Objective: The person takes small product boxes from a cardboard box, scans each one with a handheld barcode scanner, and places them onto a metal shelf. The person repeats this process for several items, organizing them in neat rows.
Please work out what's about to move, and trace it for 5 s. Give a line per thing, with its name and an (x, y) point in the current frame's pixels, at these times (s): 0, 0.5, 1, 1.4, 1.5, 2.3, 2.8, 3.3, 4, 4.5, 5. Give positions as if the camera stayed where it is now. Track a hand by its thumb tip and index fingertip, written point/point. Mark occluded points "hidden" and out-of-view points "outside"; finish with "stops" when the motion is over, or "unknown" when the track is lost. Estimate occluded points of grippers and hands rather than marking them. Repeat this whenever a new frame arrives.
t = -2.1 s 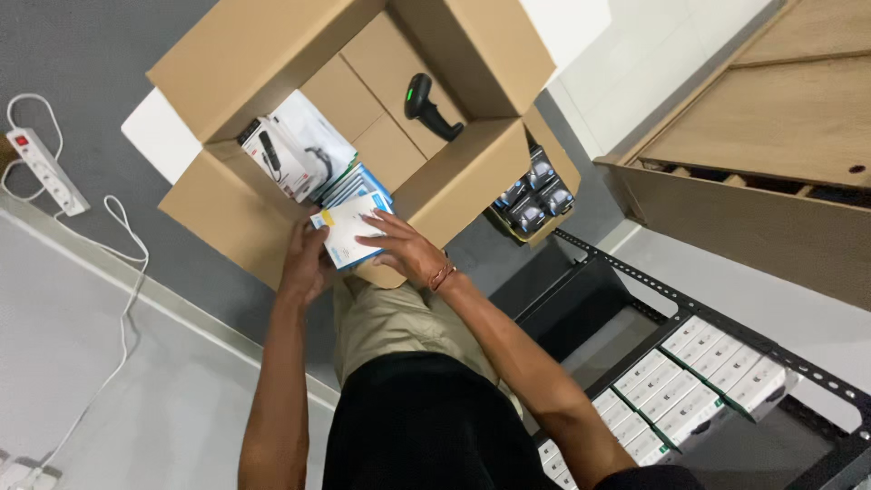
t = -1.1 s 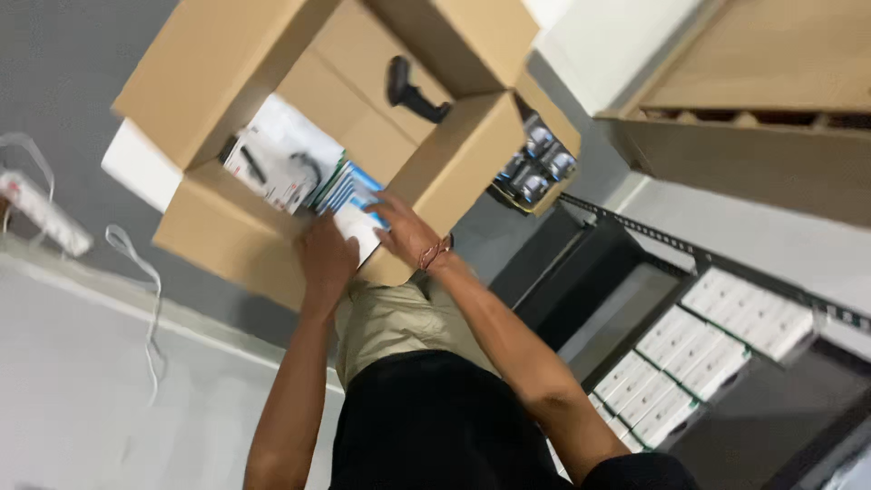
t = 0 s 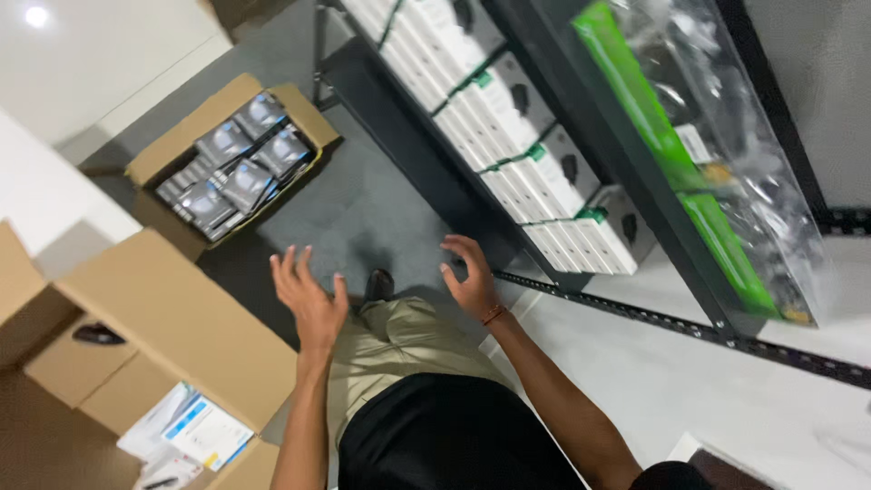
stack of five white and green charger boxes: (588, 240) (588, 240) (588, 240) (588, 240) (588, 240) (581, 239) (590, 238) (599, 228) (609, 203) (617, 186) (617, 184)
left hand: (338, 278)/(309, 252) (489, 277)/(499, 251) (528, 262)/(545, 258) (521, 254)/(532, 260) (520, 254)/(530, 260) (526, 262)/(542, 252) (537, 264)/(553, 246) (548, 263)/(562, 234) (572, 251)/(580, 212) (575, 229)/(584, 199) (584, 223)/(599, 186)
right hand: (443, 261)/(440, 243) (547, 291)/(579, 283) (568, 266)/(634, 283) (539, 263)/(609, 280) (538, 262)/(610, 286) (544, 255)/(594, 260) (557, 249)/(602, 259) (567, 238)/(616, 246) (589, 205)/(639, 218) (596, 189)/(658, 201) (618, 190)/(662, 205)

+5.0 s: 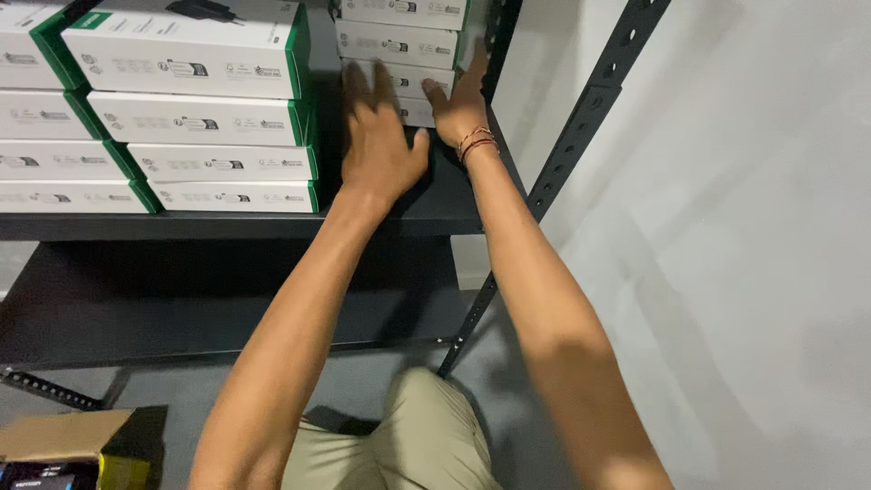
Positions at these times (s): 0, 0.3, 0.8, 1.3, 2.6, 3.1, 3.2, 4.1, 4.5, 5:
stack of five white and green charger boxes: (399, 54) (404, 51) (407, 47) (404, 49) (408, 22) (409, 26) (418, 43) stops
stack of four white and green charger boxes: (201, 112) (201, 112) (201, 112) (201, 112) (201, 112) (201, 112) (201, 112) (262, 114) (280, 116) (272, 110)
left hand: (426, 129)/(372, 65) (438, 109)/(376, 55) (406, 75)/(339, 22) (393, 62)/(334, 10) (401, 47)/outside (405, 41)/outside (431, 54)/outside (291, 192)/(220, 134) (314, 189)/(249, 129) (330, 202)/(265, 143)
right hand: (423, 77)/(480, 36) (433, 76)/(456, 51) (448, 57)/(444, 57) (444, 51)/(467, 28) (436, 48)/outside (435, 51)/outside (436, 45)/outside (287, 184)/(328, 69) (317, 164)/(336, 58) (304, 187)/(342, 44)

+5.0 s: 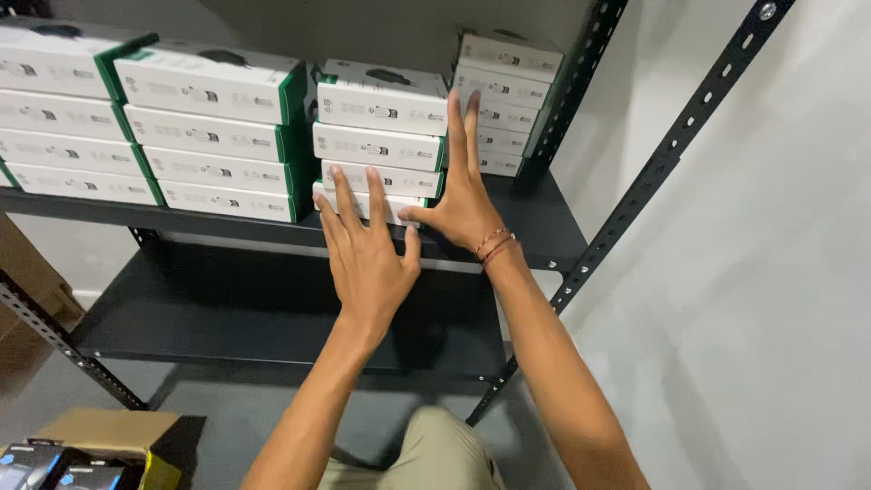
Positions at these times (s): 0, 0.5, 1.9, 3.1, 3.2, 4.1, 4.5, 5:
stack of four white and green charger boxes: (381, 143) (377, 140) (372, 100) (380, 95) (381, 93) (396, 93) (372, 92) (372, 92)
left hand: (411, 228)/(371, 170) (425, 231)/(391, 176) (430, 188)/(388, 138) (337, 71)/(305, 85) (335, 76)/(321, 62) (353, 78)/(348, 66) (392, 98)/(335, 87) (267, 217)/(129, 191)
right hand: (392, 212)/(456, 94) (393, 192)/(419, 93) (417, 128)/(408, 53) (552, 95)/(570, 94) (550, 90)/(561, 86) (546, 96)/(550, 99) (564, 95)/(578, 93) (295, 132)/(288, 53)

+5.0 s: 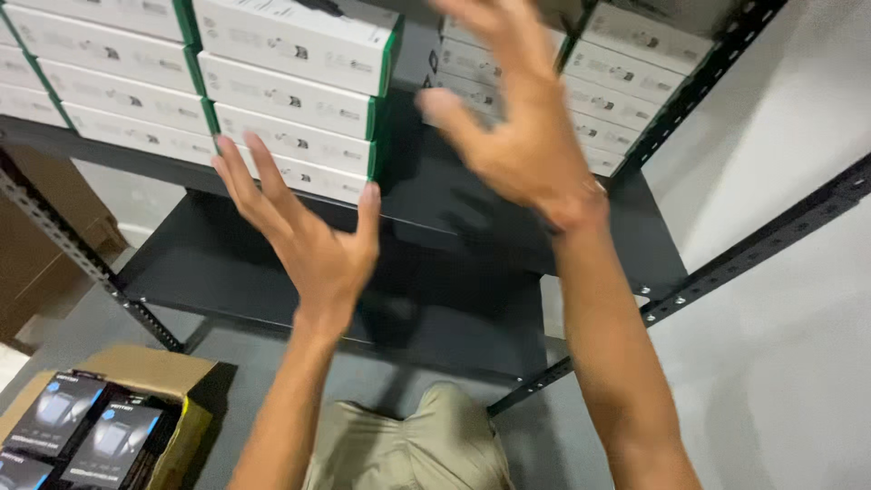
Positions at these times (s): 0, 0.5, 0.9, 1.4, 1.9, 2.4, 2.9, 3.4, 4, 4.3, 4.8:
stack of four white and green charger boxes: (294, 95) (310, 98) (353, 84) (347, 66) (357, 58) (366, 43) (363, 38) (367, 37) (347, 27) stops
stack of four white and green charger boxes: (116, 71) (116, 71) (116, 71) (116, 71) (116, 71) (116, 71) (116, 71) (116, 71) (116, 71) (116, 71) (167, 60)
left hand: (372, 183)/(251, 141) (375, 171)/(261, 114) (372, 165)/(293, 91) (376, 139)/(324, 82) (402, 163)/(362, 97) (406, 152)/(378, 79) (380, 114)/(334, 71) (376, 101)/(299, 28) (284, 164)/(258, 118) (202, 145)/(97, 94) (214, 142)/(135, 93)
right hand: (424, 98)/(437, 8) (324, 95)/(274, 10) (352, 76)/outside (353, 62)/outside (370, 54)/outside (382, 41)/outside (383, 19)/outside (387, 17)/outside outside (163, 39)/outside (171, 67)/outside

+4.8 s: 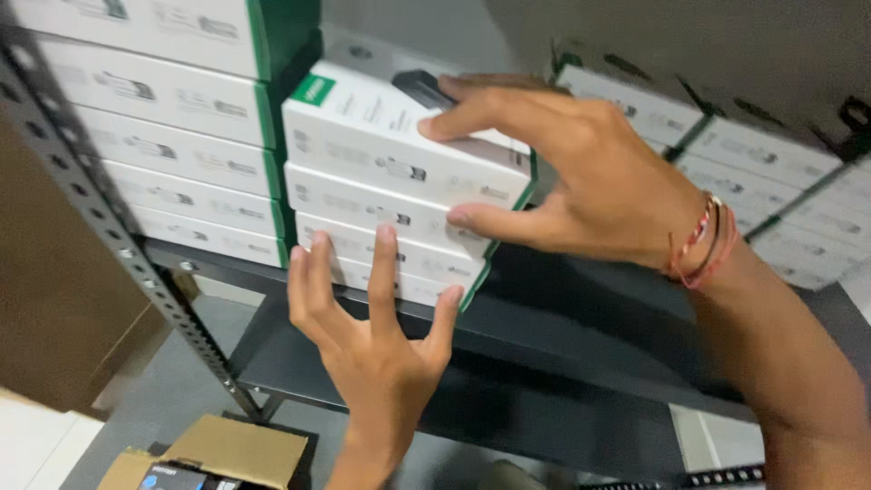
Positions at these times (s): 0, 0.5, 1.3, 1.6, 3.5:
stack of four white and green charger boxes: (401, 184) (430, 150) (441, 112) (443, 101) (455, 88)
stack of five white and green charger boxes: (170, 125) (170, 125) (170, 125) (170, 125) (224, 88)
left hand: (455, 283)/(386, 235) (456, 244)/(419, 179) (480, 250)/(446, 169) (480, 231)/(452, 157) (353, 207)/(207, 139)
right hand: (460, 222)/(438, 132) (476, 177)/(468, 107) (477, 119)/(472, 57) (474, 107)/(480, 53) (243, 56)/outside

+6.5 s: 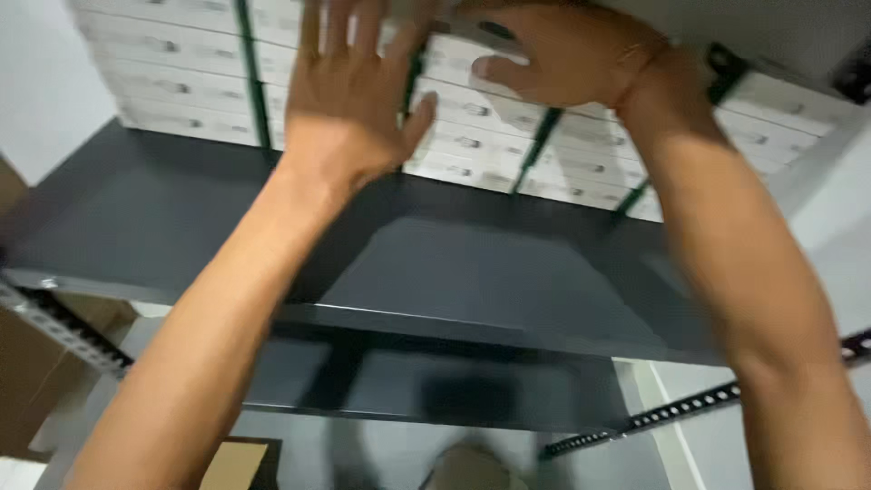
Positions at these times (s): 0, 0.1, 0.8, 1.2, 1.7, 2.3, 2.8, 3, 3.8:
left hand: (433, 95)/outside (460, 85)/outside (726, 63)/outside (700, 98)/(691, 29) (562, 296)/(599, 248) unknown
right hand: (490, 65)/(469, 23) (517, 55)/(487, 22) (815, 9)/outside (804, 26)/outside (671, 245)/(683, 200) outside unknown

